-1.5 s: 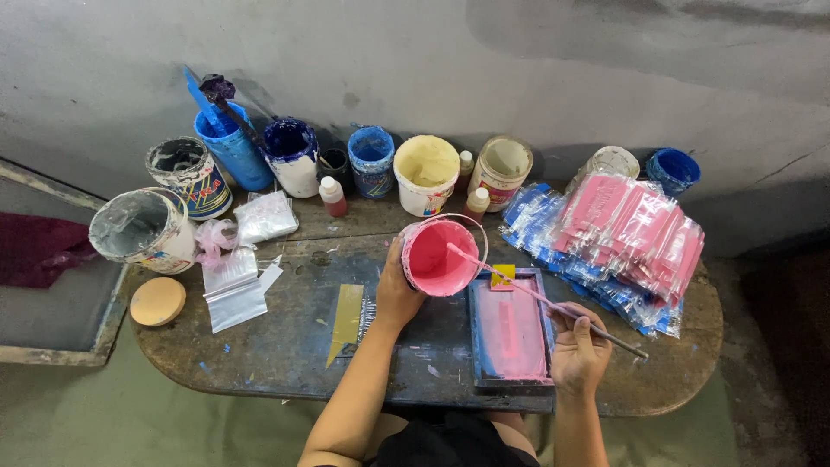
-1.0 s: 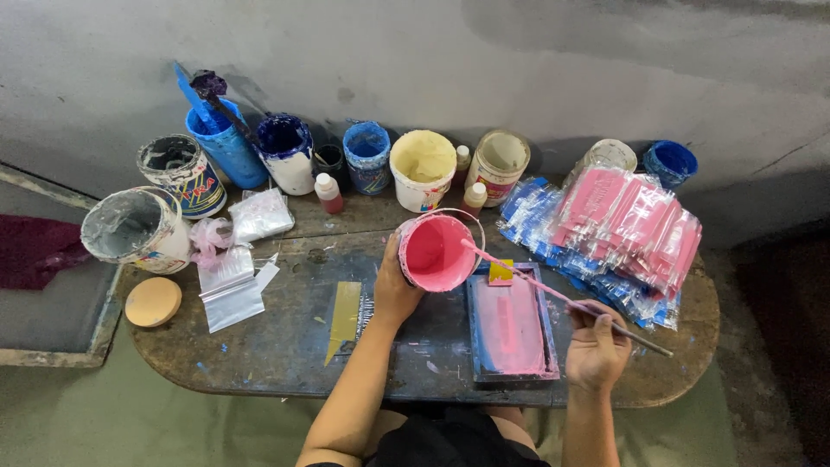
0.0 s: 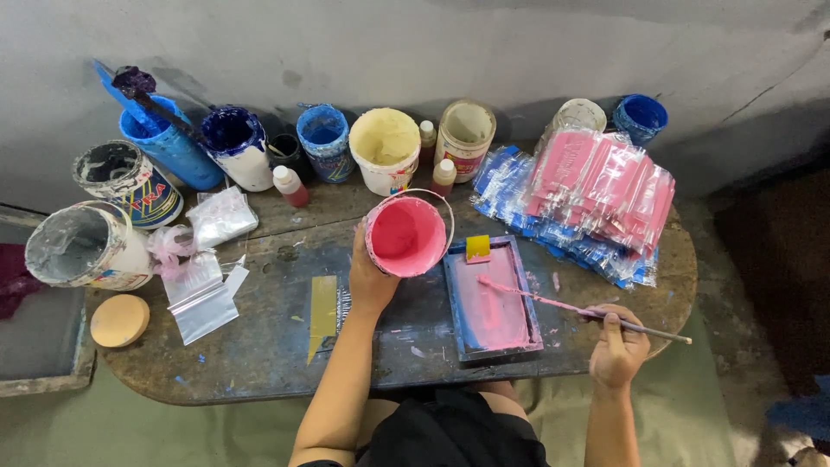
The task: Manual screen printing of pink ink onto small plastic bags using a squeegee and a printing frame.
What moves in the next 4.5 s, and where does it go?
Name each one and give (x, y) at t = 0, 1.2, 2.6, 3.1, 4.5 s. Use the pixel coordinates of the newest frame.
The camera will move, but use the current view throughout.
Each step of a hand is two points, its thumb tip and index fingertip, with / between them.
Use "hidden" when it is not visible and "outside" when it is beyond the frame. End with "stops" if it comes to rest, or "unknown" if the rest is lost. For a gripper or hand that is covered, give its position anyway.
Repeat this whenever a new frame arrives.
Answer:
pink ink bucket: (406, 237) (404, 236) (405, 240) (341, 220) (329, 201)
ink-coated stirring stick: (584, 311) (582, 303) (517, 277) (357, 201) (357, 201)
left hand: (411, 259)/(368, 223) (413, 255)/(366, 221) (415, 258)/(367, 222) (365, 245)/(302, 224) (436, 300)/(429, 275)
right hand: (610, 312)/(599, 312) (613, 303)/(603, 316) (571, 266)/(562, 279) (419, 227)/(427, 199) (498, 240)/(489, 235)

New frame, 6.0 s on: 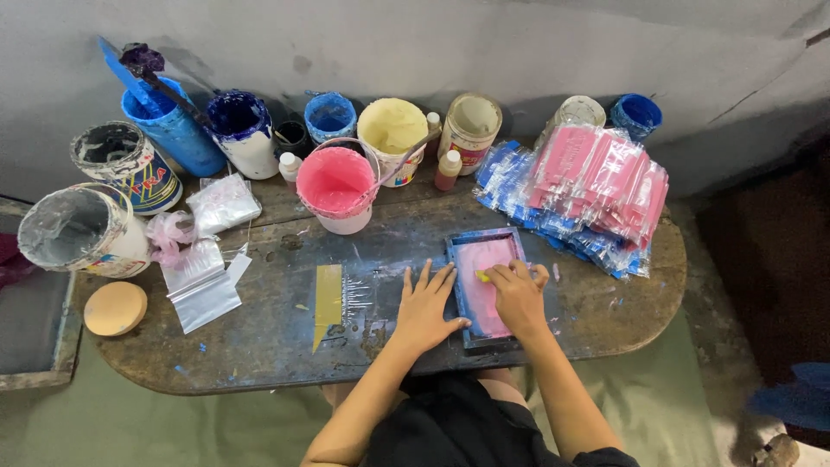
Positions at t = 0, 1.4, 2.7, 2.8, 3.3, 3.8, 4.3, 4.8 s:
blue screen printing frame: (486, 288) (486, 288) (495, 283) (495, 282) (517, 275) (510, 277) (445, 287) (451, 287)
small yellow squeegee: (486, 276) (488, 236) (515, 223) stops
left hand: (470, 322)/(455, 273) (470, 325)/(457, 275) (452, 310)/(445, 273) (452, 309)/(445, 273) (453, 309)/(445, 272) (431, 293)/(427, 272) (417, 309)/(400, 291) (419, 303)/(407, 288)
right hand: (496, 276)/(486, 274) (486, 235)/(484, 229) (482, 343)/(490, 333) (485, 345)/(492, 333) (511, 334)/(514, 328) (500, 342)/(509, 330) (440, 352)/(444, 342) (438, 346)/(448, 340)

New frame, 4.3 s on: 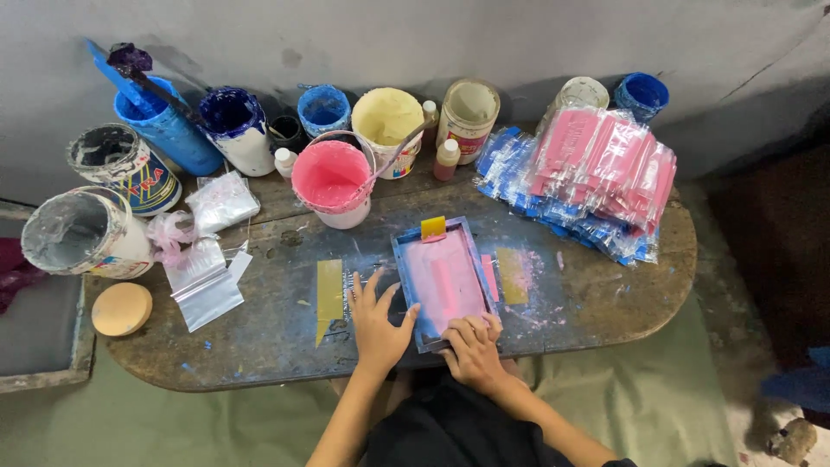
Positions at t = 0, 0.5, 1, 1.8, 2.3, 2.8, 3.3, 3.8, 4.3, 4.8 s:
small yellow squeegee: (433, 228) (433, 228) (433, 228) (439, 233) (439, 242) (434, 273) (443, 310) (445, 259) (437, 315) (425, 269)
right hand: (442, 347)/(446, 338) (439, 342)/(449, 336) (436, 343)/(447, 336) (443, 232)/(446, 226) (457, 245)/(449, 243) (452, 281)/(443, 277) (469, 310)/(457, 309) (470, 261)/(461, 258) (461, 315)/(453, 311) (448, 267)/(441, 264)

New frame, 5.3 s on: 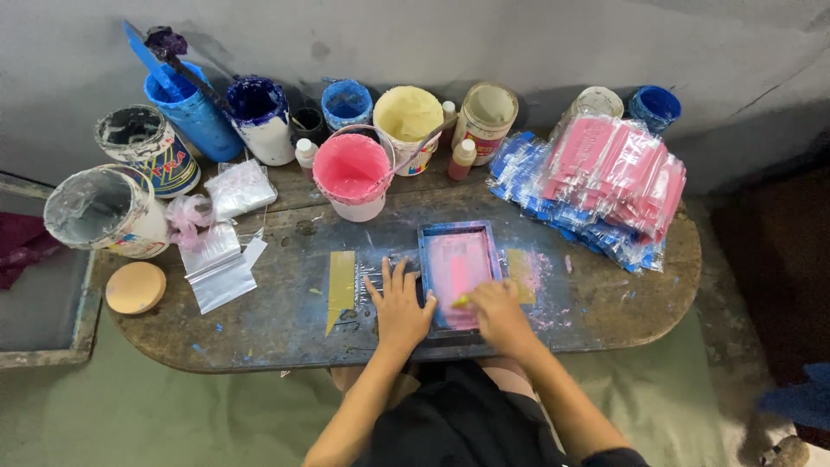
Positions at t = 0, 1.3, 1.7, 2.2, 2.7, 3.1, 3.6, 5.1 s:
blue screen printing frame: (460, 280) (464, 278) (465, 277) (481, 271) (486, 257) (428, 279) (417, 282) (421, 280)
small yellow squeegee: (462, 302) (472, 209) stops
left hand: (430, 294)/(416, 279) (403, 285)/(384, 256) (408, 287)/(388, 255) (410, 288)/(388, 258) (393, 282)/(379, 262) (380, 286)/(373, 274) (381, 295)/(373, 280) (388, 296)/(374, 278)
right hand: (473, 309)/(466, 302) (452, 342)/(457, 322) (457, 337)/(460, 325) (477, 329)/(481, 318) (488, 315)/(485, 304) (414, 339)/(419, 326) (406, 336)/(406, 332) (428, 222)/(426, 205)

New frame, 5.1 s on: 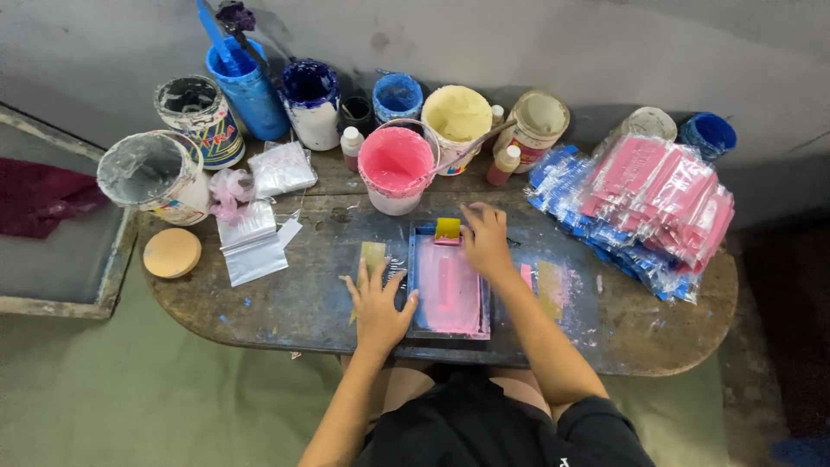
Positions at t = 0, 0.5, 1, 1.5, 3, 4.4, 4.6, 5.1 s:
small yellow squeegee: (447, 230) (442, 275) (455, 266) (441, 277) (449, 263) (449, 226) stops
right hand: (463, 225)/(462, 208) (451, 284)/(446, 276) (466, 272)/(460, 267) (453, 285)/(445, 282) (465, 269)/(460, 269) (452, 229)/(454, 219) (489, 233)/(480, 222) (551, 293)/(538, 287)

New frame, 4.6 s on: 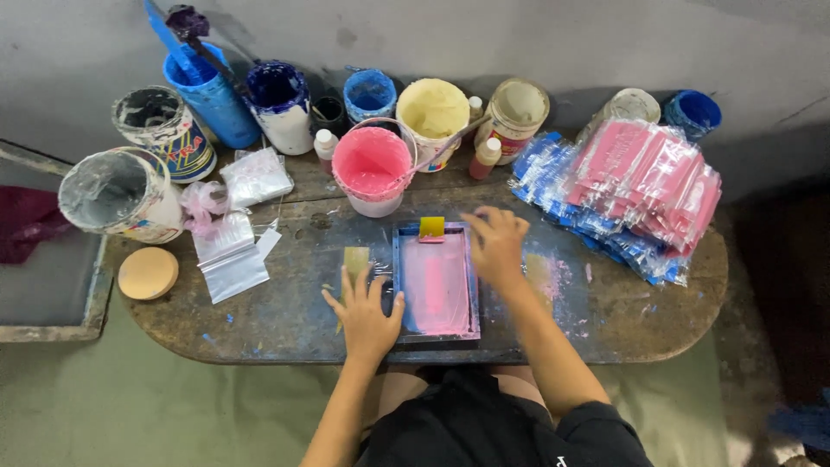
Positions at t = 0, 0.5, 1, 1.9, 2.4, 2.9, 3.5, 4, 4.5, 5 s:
blue screen printing frame: (436, 282) (436, 282) (436, 282) (429, 277) (393, 283) (415, 283) stops
small yellow squeegee: (432, 228) (432, 228) (432, 228) (432, 228) (432, 228) (432, 228) (432, 228) (407, 235) (401, 256) (405, 315)
left hand: (399, 296)/(387, 282) (407, 295)/(389, 294) (399, 289)/(391, 291) (392, 287)/(383, 292) (356, 293)/(349, 299) (377, 288)/(369, 294) (380, 291)/(371, 294) stops
right hand: (473, 231)/(463, 220) (540, 286)/(527, 281) (543, 289)/(526, 281) (544, 289)/(527, 279) (561, 269)/(559, 269) (561, 274)/(558, 269) (536, 274)/(531, 271) (429, 230)/(425, 211) (425, 251)/(418, 247) (438, 316)/(422, 307)

